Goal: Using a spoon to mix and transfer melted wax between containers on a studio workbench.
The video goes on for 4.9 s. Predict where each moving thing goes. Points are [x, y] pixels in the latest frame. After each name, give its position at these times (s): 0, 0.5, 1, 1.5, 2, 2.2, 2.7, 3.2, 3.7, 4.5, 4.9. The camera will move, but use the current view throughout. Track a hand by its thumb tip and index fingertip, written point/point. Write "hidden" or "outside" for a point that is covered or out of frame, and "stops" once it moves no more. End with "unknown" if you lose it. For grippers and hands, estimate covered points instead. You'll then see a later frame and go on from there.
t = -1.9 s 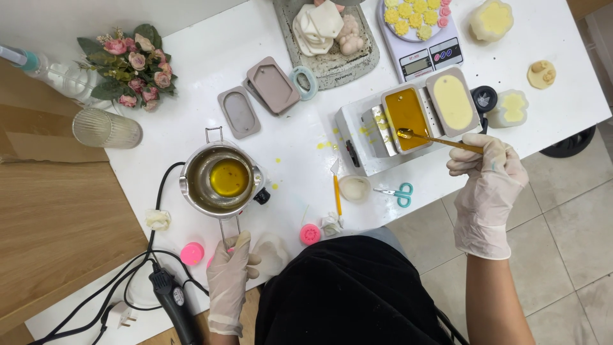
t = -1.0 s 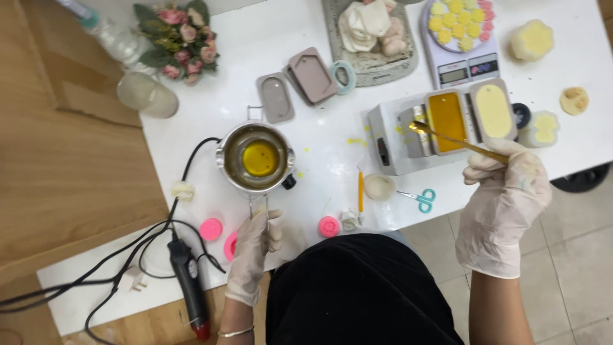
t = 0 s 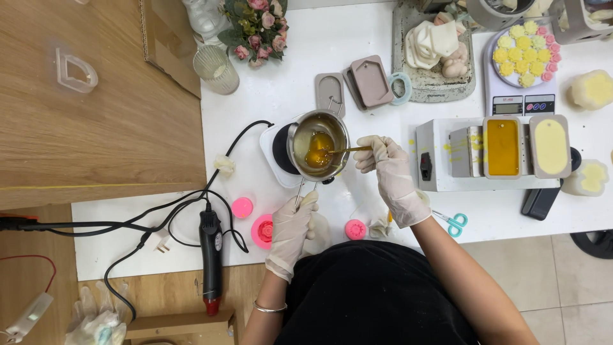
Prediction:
long gold spoon: [346, 150] [358, 147] [417, 148] [529, 162] [533, 166] [532, 166] [533, 166] [534, 164] [536, 164] [289, 58] [215, 58]
left hand: [314, 196]/[315, 210] [316, 194]/[317, 207] [311, 195]/[314, 205] [310, 195]/[314, 206] [311, 195]/[314, 205] [311, 196]/[314, 206] [310, 196]/[313, 206] [309, 195]/[314, 206] [309, 197]/[313, 205] [273, 211]/[257, 200] [250, 225]/[247, 218]
right hand: [376, 139]/[363, 143] [397, 136]/[379, 142] [467, 144]/[446, 144] [583, 175]/[562, 168] [588, 177]/[568, 173] [588, 178]/[567, 173] [591, 177]/[566, 172] [595, 174]/[570, 171] [601, 174]/[573, 171] [333, 34]/[318, 43] [233, 54]/[224, 54]

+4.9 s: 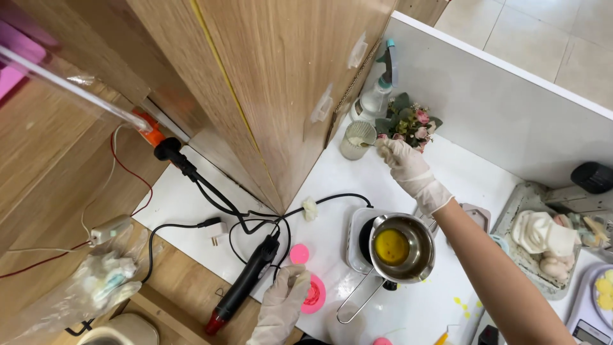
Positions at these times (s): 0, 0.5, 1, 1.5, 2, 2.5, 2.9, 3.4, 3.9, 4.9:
long gold spoon: [372, 145] [422, 167] [453, 268] [427, 279] [427, 279] [441, 284] [509, 316] outside outside outside
steel melting pot with wire handle: [399, 249] [399, 249] [396, 252] [405, 257] [406, 259] [398, 252] [391, 246] [387, 243] stops
left hand: [305, 280]/[304, 271] [332, 278]/[334, 277] [373, 298]/[374, 307] [382, 301]/[377, 312] [383, 304]/[375, 312] [379, 299]/[371, 305] [373, 294]/[364, 301] [372, 290]/[364, 297] stops
right hand: [387, 150]/[380, 146] [475, 168]/[451, 166] [516, 286]/[489, 276] [471, 283]/[451, 279] [466, 284]/[447, 280] [489, 298]/[465, 291] outside/[539, 333] outside outside outside

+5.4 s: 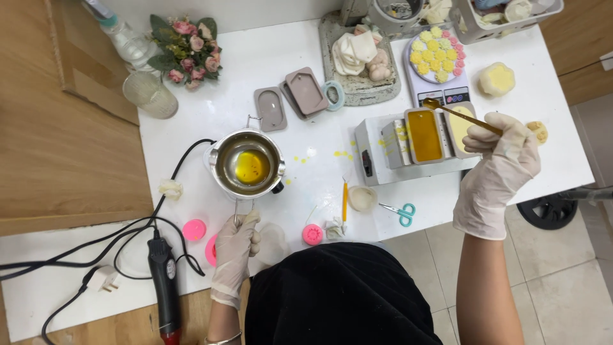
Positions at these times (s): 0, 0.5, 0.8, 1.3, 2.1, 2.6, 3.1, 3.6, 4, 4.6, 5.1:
long gold spoon: [463, 116] [289, 158] [287, 161] [292, 159] [341, 144] [439, 134] [479, 142] [475, 131] [476, 123] [479, 135] [455, 131]
steel melting pot with wire handle: [247, 165] [259, 161] [263, 159] [265, 159] [251, 161] stops
left hand: [254, 213]/[254, 223] [265, 208]/[263, 220] [268, 207]/[267, 218] [270, 208]/[268, 217] [259, 207]/[256, 220] stops
right hand: [517, 122]/[490, 120] [320, 142]/[307, 149] [313, 140]/[302, 150] [318, 137]/[308, 147] [381, 131]/[363, 136] [491, 133]/[469, 134] [527, 142]/[509, 142] [528, 130]/[507, 131] [528, 120]/[504, 122] [530, 136]/[505, 139] [520, 133]/[486, 135]

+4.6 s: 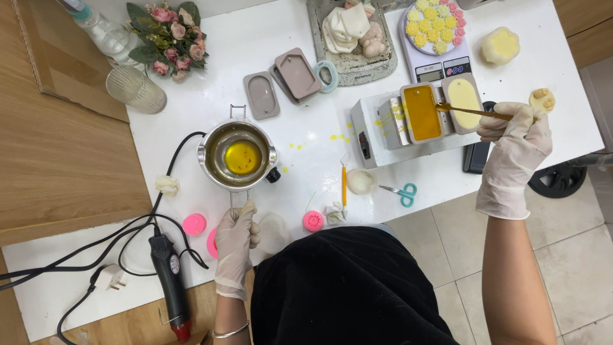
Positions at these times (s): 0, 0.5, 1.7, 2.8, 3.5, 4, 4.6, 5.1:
long gold spoon: [473, 111] [447, 110] [280, 146] [391, 111] [456, 108] [467, 112] [474, 126] [477, 134]
steel melting pot with wire handle: [237, 155] [236, 154] [251, 152] [241, 153] stops
right hand: [528, 109]/[501, 114] [518, 108]/[481, 113] [301, 123]/[292, 135] [436, 97]/[416, 104] [506, 105]/[489, 104] [515, 110]/[496, 111] [529, 121]/[507, 122] [532, 129]/[511, 129]

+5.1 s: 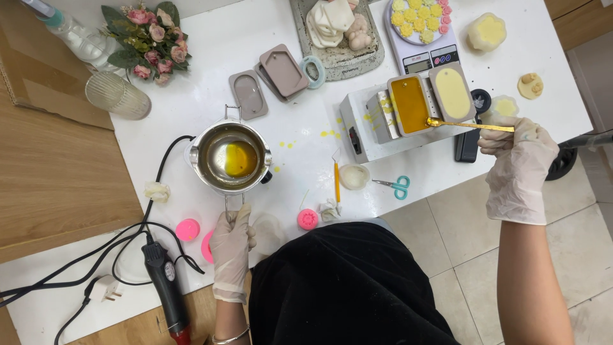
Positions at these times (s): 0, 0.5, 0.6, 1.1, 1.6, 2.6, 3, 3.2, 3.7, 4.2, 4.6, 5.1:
long gold spoon: [470, 126] [470, 129] [470, 129] [463, 124] [271, 153] [274, 146] [307, 129] [351, 117] [433, 102] [434, 97] [437, 106] [441, 120]
right hand: [524, 119]/[504, 120] [529, 120]/[507, 124] [528, 119]/[507, 123] [512, 127]/[492, 130] [301, 130]/[289, 138] [303, 121]/[290, 133] [350, 106]/[332, 116] [398, 101]/[377, 108] [478, 98]/[463, 101] [481, 90]/[462, 94] [485, 100]/[467, 102] [494, 108]/[470, 114]

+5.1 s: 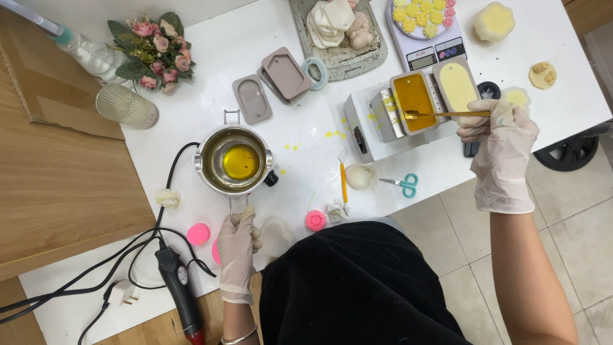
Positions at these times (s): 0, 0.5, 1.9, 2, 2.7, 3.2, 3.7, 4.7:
long gold spoon: [446, 114] [451, 126] [272, 151] [274, 150] [288, 141] [382, 105] [449, 93] [447, 86]
right hand: [502, 99]/[476, 107] [508, 111]/[481, 119] [296, 128]/[286, 139] [297, 127]/[288, 137] [323, 114]/[308, 127] [431, 92]/[409, 98] [502, 87]/[481, 89] [500, 74]/[477, 81]

